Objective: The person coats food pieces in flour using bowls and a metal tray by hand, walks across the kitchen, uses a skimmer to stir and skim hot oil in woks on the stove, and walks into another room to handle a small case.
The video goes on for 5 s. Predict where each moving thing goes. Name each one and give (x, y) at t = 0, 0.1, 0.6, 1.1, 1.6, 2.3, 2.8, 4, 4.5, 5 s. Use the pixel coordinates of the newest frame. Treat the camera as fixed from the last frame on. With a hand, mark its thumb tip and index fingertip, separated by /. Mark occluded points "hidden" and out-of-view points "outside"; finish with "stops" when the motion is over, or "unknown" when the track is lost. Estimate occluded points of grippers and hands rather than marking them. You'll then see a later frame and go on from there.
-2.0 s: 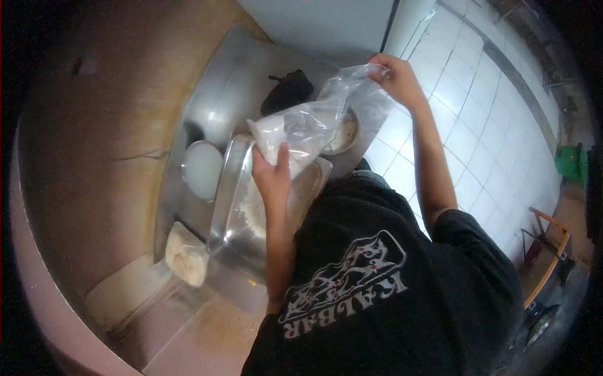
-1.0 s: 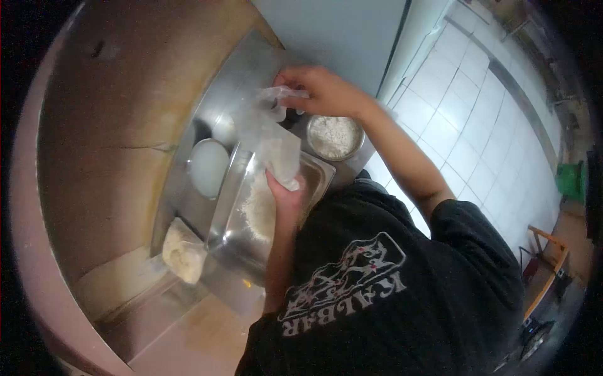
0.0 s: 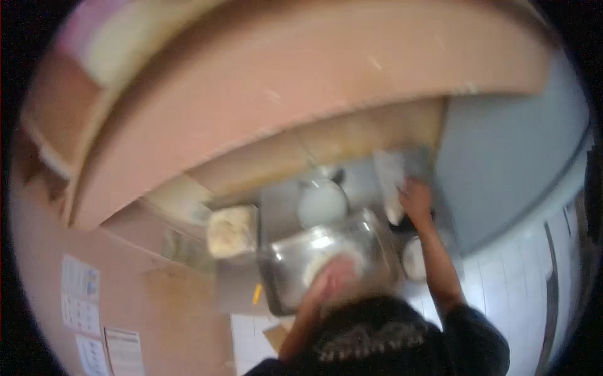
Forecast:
clear plastic bag of flour: (392, 183) (395, 174) stops
clear plastic tub of tools: (54, 162) (54, 162) (54, 162) (49, 188) (120, 301) (233, 293) (239, 281) (227, 279) stops
bunch of spare clear plastic gloves: hidden hidden hidden hidden (109, 285) (109, 285) (170, 260) (230, 254) (227, 255) (236, 254)
left hand: (333, 260)/(346, 256) (315, 262)/(323, 257) (34, 203)/(28, 190) (32, 218)/(25, 209) (120, 336)/(116, 337) (230, 315)/(228, 310) (233, 297)/(233, 294) (214, 248)/(215, 246) (229, 241)/(230, 240) (220, 243)/(220, 244)
right hand: (398, 188)/(404, 181) (394, 176)/(400, 167) (385, 198)/(387, 195) (381, 238)/(381, 236) (187, 277)/(181, 275) (220, 276)/(218, 275) (209, 253)/(210, 250) (256, 216)/(258, 217) (247, 243)/(250, 239) (274, 222)/(277, 221)

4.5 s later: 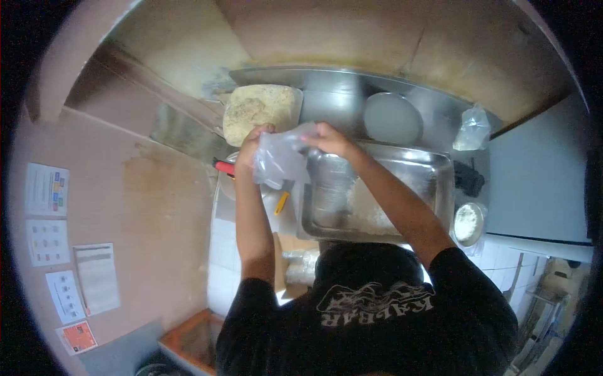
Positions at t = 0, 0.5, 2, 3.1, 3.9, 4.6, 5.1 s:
bunch of spare clear plastic gloves: (279, 158) (275, 154) (273, 138) stops
left hand: (269, 132)/(272, 131) (248, 132)/(246, 133) (427, 213)/(428, 210) (471, 251)/(473, 247) (400, 207)/(399, 202) (380, 203)/(378, 197) (368, 209)/(367, 204)
right hand: (300, 142)/(299, 136) (352, 126)/(352, 125) (455, 225)/(464, 227) (501, 222)/(482, 198) (459, 235)/(454, 235) (454, 216)/(461, 201) (455, 217)/(461, 206)

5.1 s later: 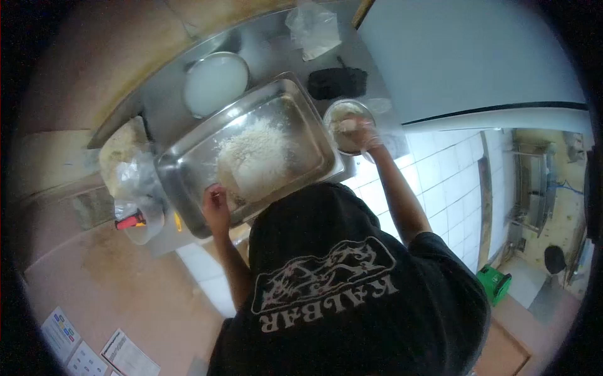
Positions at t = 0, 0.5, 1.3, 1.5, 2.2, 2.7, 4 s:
left hand: (222, 191)/(220, 187) (216, 190)/(215, 188) (188, 217)/(179, 217) stops
right hand: (342, 133)/(345, 116) (352, 123)/(354, 113) (260, 173)/(247, 165) (252, 176)/(235, 160) (259, 161)/(249, 154) (289, 145)/(284, 133) (288, 126)/(287, 119)

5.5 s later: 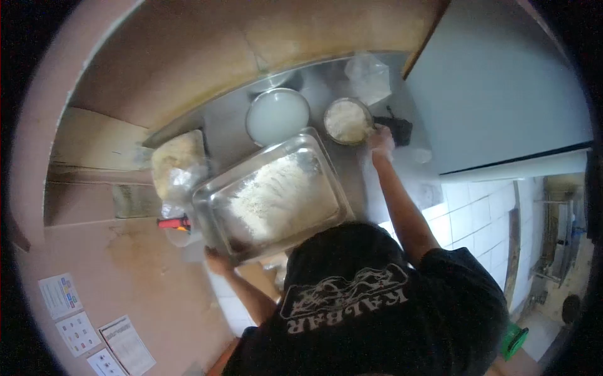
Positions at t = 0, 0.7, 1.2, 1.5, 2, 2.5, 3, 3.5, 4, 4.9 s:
small metal bowl of floured food: (348, 121) (348, 120) (348, 120) (335, 112) stops
rectangular steel tray of flour: (271, 196) (273, 196) (278, 200) (278, 200) (278, 200) (280, 199) (282, 199) (283, 202) (284, 203) (287, 210)
left hand: (214, 250)/(207, 248) (232, 159)/(225, 153) (270, 119)/(275, 120) (286, 112)/(291, 112) (266, 102)/(263, 100) (257, 135)/(259, 136) (255, 138)/(256, 137) (248, 143)/(251, 143) (250, 140)/(252, 139) (252, 128)/(254, 129)
right hand: (364, 131)/(369, 127) (327, 166)/(332, 160) (363, 141)/(355, 144) (341, 133)/(341, 132) (349, 125)/(356, 122) (327, 163)/(335, 165) (338, 172)/(342, 168) (332, 173)/(339, 167) stops

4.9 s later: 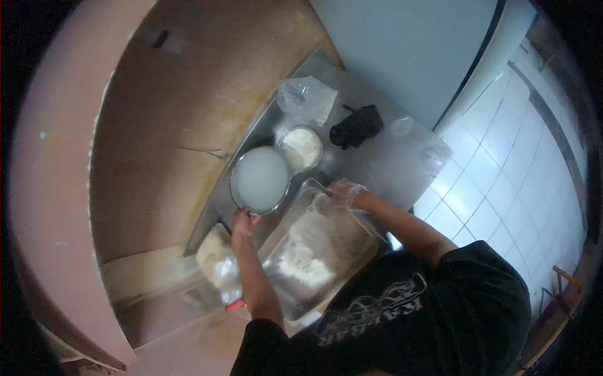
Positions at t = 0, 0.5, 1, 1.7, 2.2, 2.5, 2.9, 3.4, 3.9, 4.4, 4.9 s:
small metal bowl of floured food: (301, 149) (301, 149) (311, 151) (354, 164) (357, 162) (358, 161) (356, 163) (361, 159) (360, 159) (360, 160) (368, 152)
rectangular steel tray of flour: (317, 250) (316, 247) (316, 247) (307, 244) (303, 243) (299, 245) stops
left hand: (247, 205)/(250, 204) (254, 209)/(255, 207) (260, 212)/(262, 210) (262, 295)/(249, 296) (275, 303)/(269, 307) (273, 305)/(268, 308) (272, 307)/(267, 310) stops
right hand: (327, 204)/(332, 196) (322, 164)/(330, 164) (332, 156)/(332, 152) (372, 167)/(371, 146) (358, 173)/(343, 157) (356, 168)/(343, 158) (359, 176)/(342, 163) (360, 168)/(351, 156) (355, 176)/(347, 164) (360, 165)/(344, 157) (370, 162)/(360, 151)

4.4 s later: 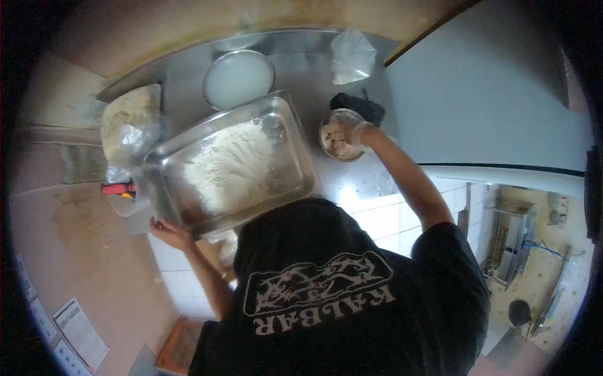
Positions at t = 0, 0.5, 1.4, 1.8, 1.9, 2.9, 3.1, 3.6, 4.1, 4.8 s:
left hand: (162, 218)/(152, 218) (161, 219)/(150, 221) (164, 217)/(148, 228) stops
right hand: (342, 139)/(333, 122) (338, 143)/(337, 128) (329, 147)/(334, 126) (343, 148)/(341, 131) (346, 150)/(342, 135) (337, 148)/(335, 135) (331, 148)/(332, 134) (341, 145)/(339, 135) (329, 146)/(330, 130) (337, 148)/(333, 132)

